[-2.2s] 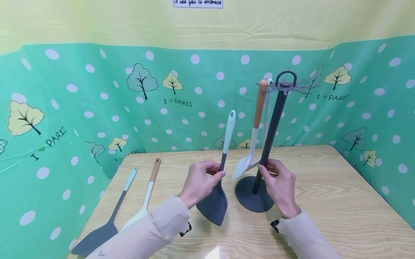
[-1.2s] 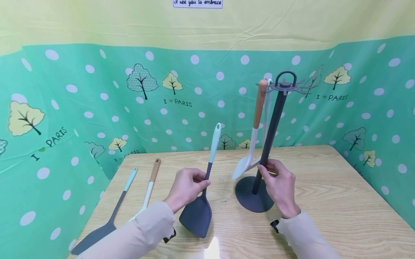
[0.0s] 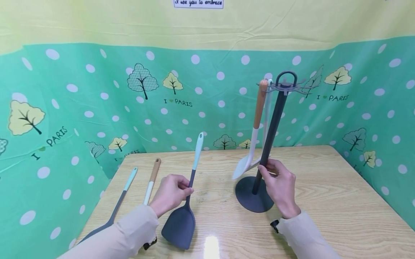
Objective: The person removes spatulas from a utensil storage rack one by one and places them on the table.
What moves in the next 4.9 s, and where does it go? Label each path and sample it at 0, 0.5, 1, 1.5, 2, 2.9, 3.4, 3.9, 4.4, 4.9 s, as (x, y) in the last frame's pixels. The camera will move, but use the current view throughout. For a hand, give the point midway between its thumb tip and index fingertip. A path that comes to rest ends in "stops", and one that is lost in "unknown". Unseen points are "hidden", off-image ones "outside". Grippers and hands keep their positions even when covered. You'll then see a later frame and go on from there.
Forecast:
dark gray spatula with light blue handle: (190, 190) (185, 192) (179, 193) (176, 193) (176, 197) (175, 199) stops
left hand: (190, 191) (184, 192) (178, 191) (175, 190) (174, 195) (173, 198) (172, 199) stops

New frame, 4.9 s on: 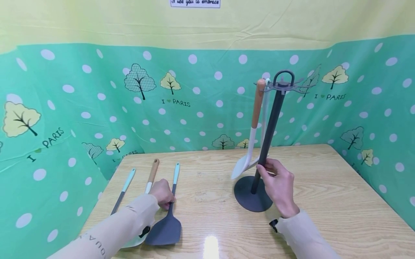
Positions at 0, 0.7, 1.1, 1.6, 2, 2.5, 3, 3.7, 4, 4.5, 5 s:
dark gray spatula with light blue handle: (172, 203) (172, 204) (171, 204) (176, 195) stops
left hand: (168, 201) (167, 200) (168, 201) (173, 195) (182, 196) (196, 200) (207, 195) (223, 186) (231, 179) (239, 164) (244, 152)

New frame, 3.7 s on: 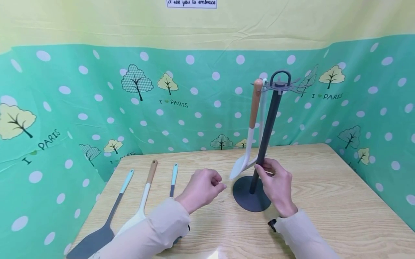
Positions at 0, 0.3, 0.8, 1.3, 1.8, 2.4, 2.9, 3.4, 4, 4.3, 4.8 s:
white spatula with wooden handle: (250, 132) (250, 132) (250, 132) (250, 132) (250, 133) (249, 135) (249, 140) (251, 145) (253, 149) stops
left hand: (222, 187) (229, 179) (237, 164) (242, 153) (251, 143) (250, 146) (249, 150) (251, 155) stops

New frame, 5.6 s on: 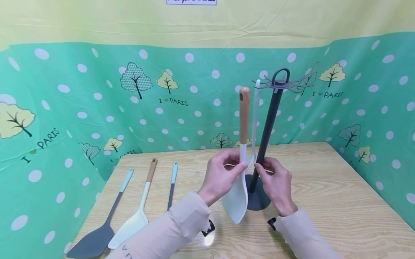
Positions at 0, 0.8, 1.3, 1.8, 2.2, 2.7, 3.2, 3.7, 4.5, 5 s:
white spatula with wooden handle: (243, 155) (232, 171) (224, 177) (218, 182) (211, 186) (205, 191) (202, 193) stops
left hand: (245, 162) (232, 175) (224, 180) (217, 183) (211, 185) (203, 188) (200, 189) stops

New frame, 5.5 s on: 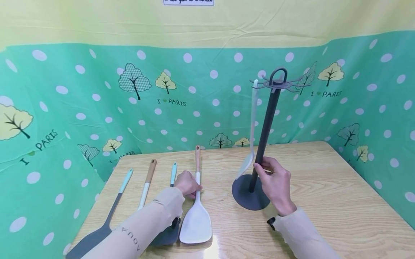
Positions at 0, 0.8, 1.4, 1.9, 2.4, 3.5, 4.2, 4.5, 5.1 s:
white spatula with wooden handle: (198, 194) (198, 194) (197, 194) (198, 194) (198, 194) (198, 183) stops
left hand: (196, 190) (194, 191) (194, 190) (194, 190) (195, 192) (200, 191) (219, 189) (230, 182) (242, 159)

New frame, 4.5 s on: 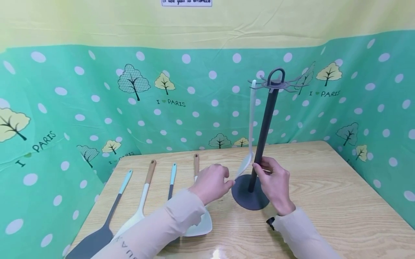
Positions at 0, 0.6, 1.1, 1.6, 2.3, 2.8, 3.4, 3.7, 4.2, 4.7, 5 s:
pale gray spatula with mint handle: (251, 131) (251, 131) (251, 131) (251, 132) (250, 138) (250, 143) (251, 148) (254, 149) (255, 150) (249, 154) (242, 159)
left hand: (229, 182) (241, 159) (245, 142) (251, 138) (251, 146) (251, 149) (252, 155) (255, 156) (257, 158) (250, 163) (243, 167)

